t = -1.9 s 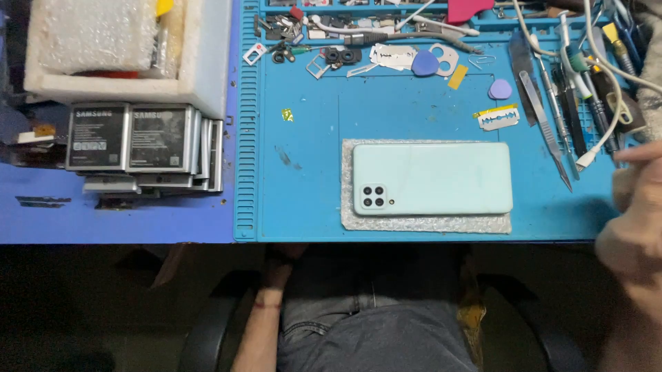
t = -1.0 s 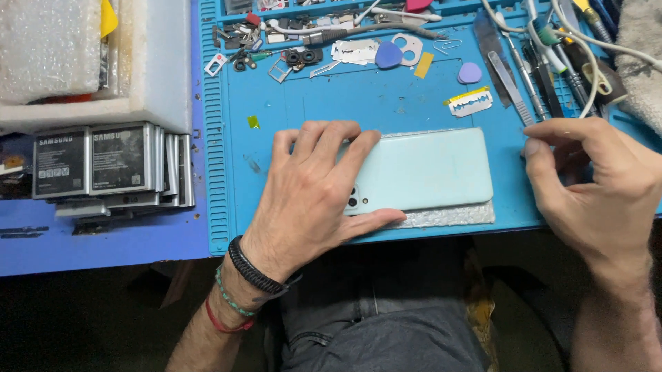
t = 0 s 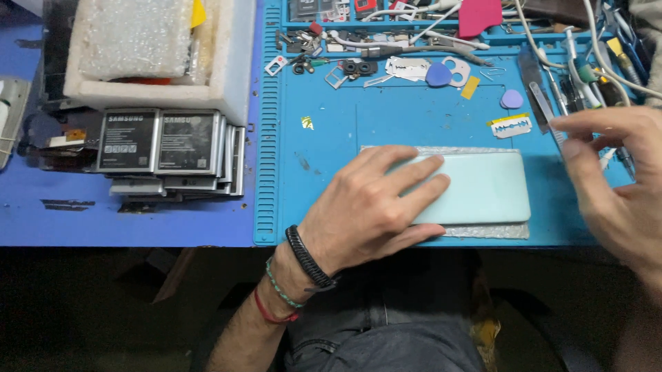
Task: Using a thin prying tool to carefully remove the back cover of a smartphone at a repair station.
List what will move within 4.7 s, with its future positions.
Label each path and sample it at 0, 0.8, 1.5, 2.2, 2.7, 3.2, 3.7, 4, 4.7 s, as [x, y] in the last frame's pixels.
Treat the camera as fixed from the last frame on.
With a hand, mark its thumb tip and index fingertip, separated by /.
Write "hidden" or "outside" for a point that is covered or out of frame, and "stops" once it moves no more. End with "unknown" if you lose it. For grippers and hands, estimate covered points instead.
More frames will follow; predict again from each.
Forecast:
mint green smartphone: [451, 189] [447, 190] [447, 190] [448, 190] [466, 172] [441, 197] [455, 194] [467, 221] [435, 225]
wire SIM ejector pin: [492, 73] [492, 73] [487, 77] [547, 139] [586, 178] hidden hidden hidden [434, 218]
left hand: [448, 230]/[439, 181] [430, 241]/[393, 246] [373, 170]/[377, 168] [409, 233]/[415, 173] [421, 197]/[393, 180] [426, 235]/[414, 177] [421, 244]/[405, 160] [418, 224]/[408, 216] [385, 200]/[395, 217]
right hand: [562, 146]/[562, 123] [567, 172]/[563, 144] [497, 83]/[497, 72] [562, 150]/[569, 162] [565, 194]/[558, 183] [564, 166]/[565, 159] [584, 165]/[561, 160] [579, 212]/[574, 203] [453, 221]/[462, 218]

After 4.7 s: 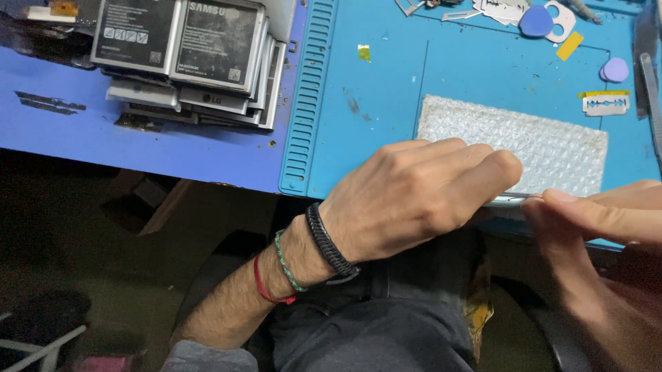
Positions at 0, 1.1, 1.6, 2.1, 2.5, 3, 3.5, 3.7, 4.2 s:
mint green smartphone: [522, 205] [527, 201] [547, 193] [567, 188] [551, 185] [537, 183] [536, 183] [537, 182] [546, 176]
wire SIM ejector pin: [525, 195] [520, 195] [492, 130] [466, 71] [447, 28] stops
long SIM card tray: hidden hidden hidden hidden hidden hidden [490, 135] [485, 137] [517, 91]
left hand: [471, 163]/[490, 186] [475, 164]/[485, 184] [502, 200]/[490, 177] [498, 215]/[496, 167] [496, 215]/[456, 166] [508, 212]/[465, 159] [501, 208]/[469, 157] [500, 208]/[472, 157] [501, 205]/[451, 164]
right hand: [537, 204]/[554, 202] [527, 209]/[546, 203] [603, 187]/[625, 158] [452, 22]/[456, 18] [557, 84]/[551, 70] [522, 157]/[515, 138] [525, 162]/[503, 132] [521, 135]/[504, 131] [557, 53]/[552, 72]

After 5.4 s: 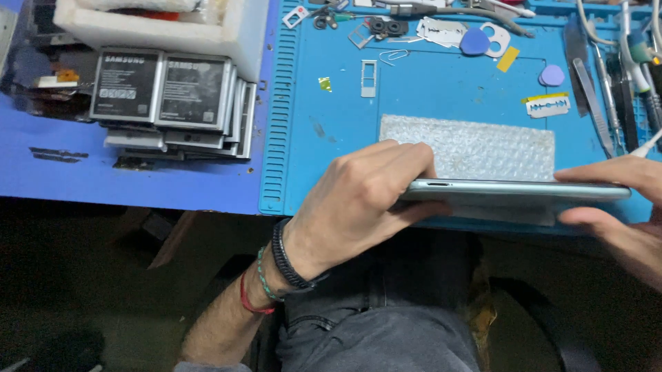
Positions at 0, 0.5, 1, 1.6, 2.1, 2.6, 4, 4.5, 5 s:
mint green smartphone: [507, 194] [506, 174] [507, 179] [493, 185] [505, 182] [493, 82] [480, 49] [476, 56] [457, 55]
razor blade with yellow tape: [547, 105] [547, 105] [547, 105] [548, 114] [553, 158] [526, 125] [521, 121] [517, 124] [502, 122]
left hand: [449, 207]/[415, 187] [467, 189]/[444, 109] [481, 213]/[467, 124] [474, 217]/[429, 128] [466, 184]/[433, 78] outside outside outside outside
right hand: [564, 213]/[565, 177] [551, 201]/[607, 142] [611, 156]/[603, 156] [558, 116]/[569, 97] [552, 169]/[562, 151] [522, 133]/[542, 137] [521, 132]/[536, 125] [515, 130]/[535, 128] [500, 127]/[513, 127]

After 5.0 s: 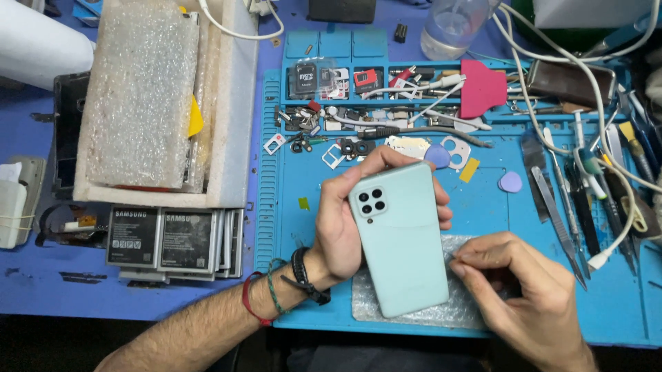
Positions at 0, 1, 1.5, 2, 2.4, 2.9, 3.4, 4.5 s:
mint green smartphone: [400, 240] [389, 265] [384, 257] [387, 246] [388, 250] [393, 260] [398, 264] [391, 265]
razor blade with yellow tape: [458, 259] [461, 182] [468, 185] [458, 194] [460, 193] [467, 201] [474, 197] [459, 202]
left hand: [360, 168]/[415, 175] [354, 193]/[430, 188] [354, 208]/[430, 192] [362, 199]/[421, 184] [363, 202]/[421, 189] [372, 211]/[426, 205] [381, 215]/[435, 208] [369, 207]/[427, 199]
right hand: [456, 265]/[468, 267] [452, 184]/[467, 169] [463, 190]/[480, 177] [460, 199]/[479, 197] [459, 200]/[474, 192] [466, 210]/[476, 201] [468, 201]/[479, 200] [453, 206]/[459, 212]

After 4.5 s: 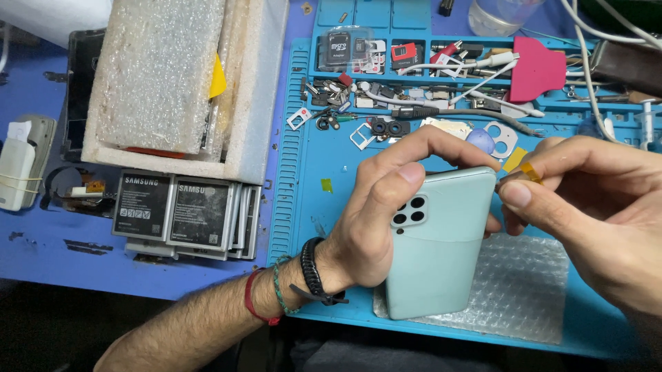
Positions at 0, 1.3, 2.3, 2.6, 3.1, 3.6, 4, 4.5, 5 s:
mint green smartphone: [439, 243] [415, 225] [416, 223] [414, 226] [413, 224] [414, 223] [415, 223] [426, 240] [428, 247]
razor blade with yellow tape: [519, 177] [478, 197] [475, 184] [474, 184] [470, 194] [474, 222] [464, 268] [538, 246] [532, 172]
left hand: [421, 168]/[484, 169] [384, 144]/[454, 149] [383, 140]/[449, 139] [384, 143]/[450, 143] [378, 147]/[438, 140] [377, 151]/[441, 139] [369, 155]/[437, 136] [381, 170]/[458, 152] [400, 177]/[469, 155]
right hand: [506, 185]/[511, 193] [471, 212]/[486, 217] [462, 191]/[471, 199] [461, 191]/[475, 203] [457, 204]/[474, 213] [461, 232]/[476, 239] [450, 280]/[462, 293] [524, 238]/[523, 226] [511, 183]/[534, 172]

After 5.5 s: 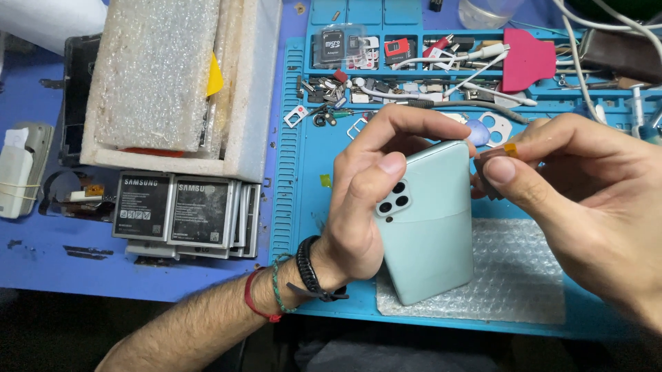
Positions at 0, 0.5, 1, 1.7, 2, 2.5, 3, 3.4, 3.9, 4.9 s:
mint green smartphone: [426, 222] [428, 226] [433, 233] [440, 243] [453, 232] [461, 242] [440, 234] [444, 244] [443, 241] [441, 237]
razor blade with yellow tape: [496, 156] [499, 156] [510, 164] [512, 182] [538, 184] [523, 212] [511, 241] [512, 241] [516, 243] [512, 238]
left hand: [402, 163]/[456, 134] [403, 165]/[461, 140] [401, 161]/[473, 148] [416, 184]/[491, 167] [467, 179]/[515, 164] [458, 188]/[487, 182] [424, 175]/[450, 165] [432, 186]/[460, 180] [429, 180]/[457, 175] [429, 178]/[453, 171]
right hand: [489, 163]/[507, 169] [489, 161]/[508, 168] [494, 171]/[511, 179] [497, 189]/[514, 201] [521, 184]/[528, 177] [496, 198]/[493, 214] [495, 216]/[497, 228] [487, 211]/[507, 224] [493, 218]/[497, 229] [487, 218]/[502, 228]

